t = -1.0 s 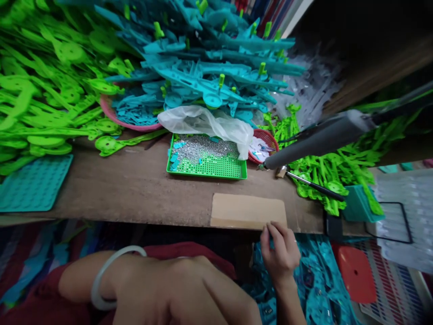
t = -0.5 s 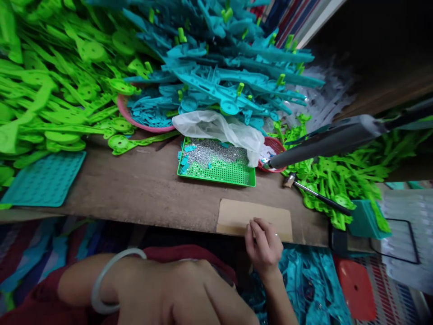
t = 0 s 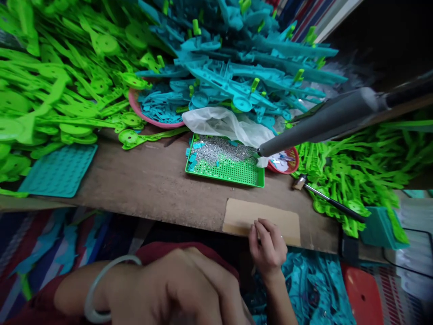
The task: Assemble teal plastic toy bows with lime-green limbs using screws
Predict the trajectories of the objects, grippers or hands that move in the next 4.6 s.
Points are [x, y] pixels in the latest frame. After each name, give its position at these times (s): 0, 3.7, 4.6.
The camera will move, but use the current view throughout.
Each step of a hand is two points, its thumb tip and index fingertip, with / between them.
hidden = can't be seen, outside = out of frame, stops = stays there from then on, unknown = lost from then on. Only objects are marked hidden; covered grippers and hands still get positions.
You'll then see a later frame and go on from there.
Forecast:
right hand: [255, 227]/[253, 223] [208, 213]/[204, 210] [200, 161]/[196, 154]

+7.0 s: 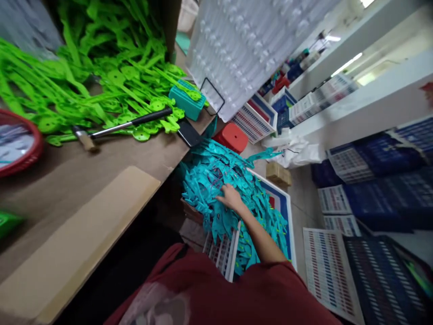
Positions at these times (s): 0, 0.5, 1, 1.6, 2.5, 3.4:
teal plastic bow body with wires: hidden hidden [230, 189] [223, 179] [218, 192] [215, 207]
right hand: [215, 194]/[219, 193] [247, 190]/[248, 188] [237, 185]/[237, 182] [233, 204]/[232, 201] [232, 241]/[235, 244] [232, 232]/[226, 219]

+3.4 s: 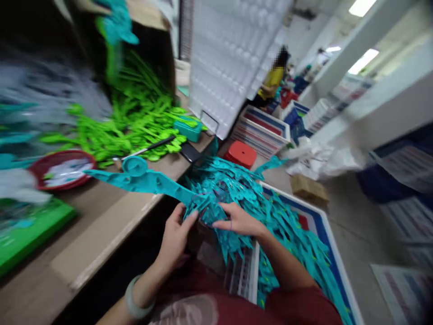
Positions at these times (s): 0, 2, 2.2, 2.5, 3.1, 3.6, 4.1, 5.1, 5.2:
teal plastic bow body with wires: [205, 207] hidden outside [13, 270] stops

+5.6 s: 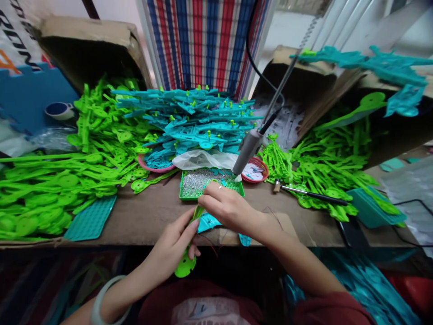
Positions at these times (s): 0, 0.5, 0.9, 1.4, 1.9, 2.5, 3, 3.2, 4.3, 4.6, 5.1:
teal plastic bow body with wires: [244, 235] [244, 235] [244, 235] [244, 235] [244, 235] [244, 235] [244, 235] [244, 235] [242, 214] [245, 219] [245, 219]
lime-green plastic bow limb: [194, 221] [205, 200] [207, 200] [210, 201] [209, 206] [214, 214] [200, 202] [170, 192] [184, 207] stops
left hand: [199, 221]/[203, 209] [206, 209]/[210, 200] [208, 212]/[210, 200] [208, 213]/[212, 202] [206, 216]/[212, 212] [211, 223]/[214, 234] [195, 222]/[199, 218] [179, 211]/[181, 209] [194, 213]/[188, 223] [188, 218]/[186, 208] [188, 222]/[194, 217]
right hand: [203, 203]/[203, 210] [210, 201]/[208, 204] [215, 204]/[208, 198] [216, 205]/[213, 206] [214, 209]/[211, 206] [215, 215]/[221, 201] [190, 201]/[198, 201] [167, 186]/[175, 186] [210, 230]/[207, 214] [197, 222]/[194, 212] [199, 226]/[198, 229]

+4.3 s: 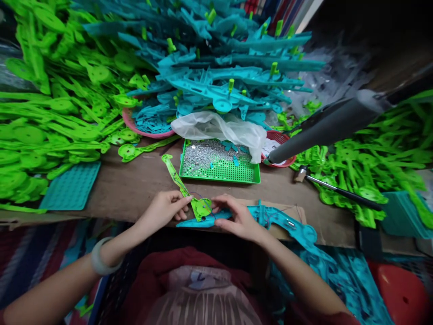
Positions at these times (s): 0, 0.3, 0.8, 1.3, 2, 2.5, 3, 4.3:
left hand: [195, 199]/[187, 207] [187, 203]/[186, 191] [187, 207]/[195, 201] [192, 200]/[191, 205] [208, 217]/[200, 213] [212, 218]/[215, 218] [210, 217]/[208, 216] [222, 224]/[222, 213]
right hand: [214, 225]/[212, 203] [198, 210]/[195, 198] [200, 213]/[199, 215] [209, 207]/[207, 209] [213, 210]/[213, 214] [223, 210]/[217, 212] [221, 212]/[215, 213] [236, 211]/[229, 215]

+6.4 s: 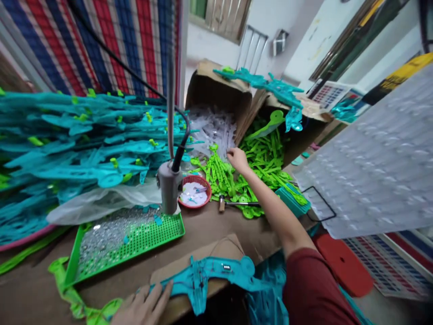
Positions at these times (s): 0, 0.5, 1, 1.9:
translucent plastic limb cover: hidden hidden [187, 279] outside

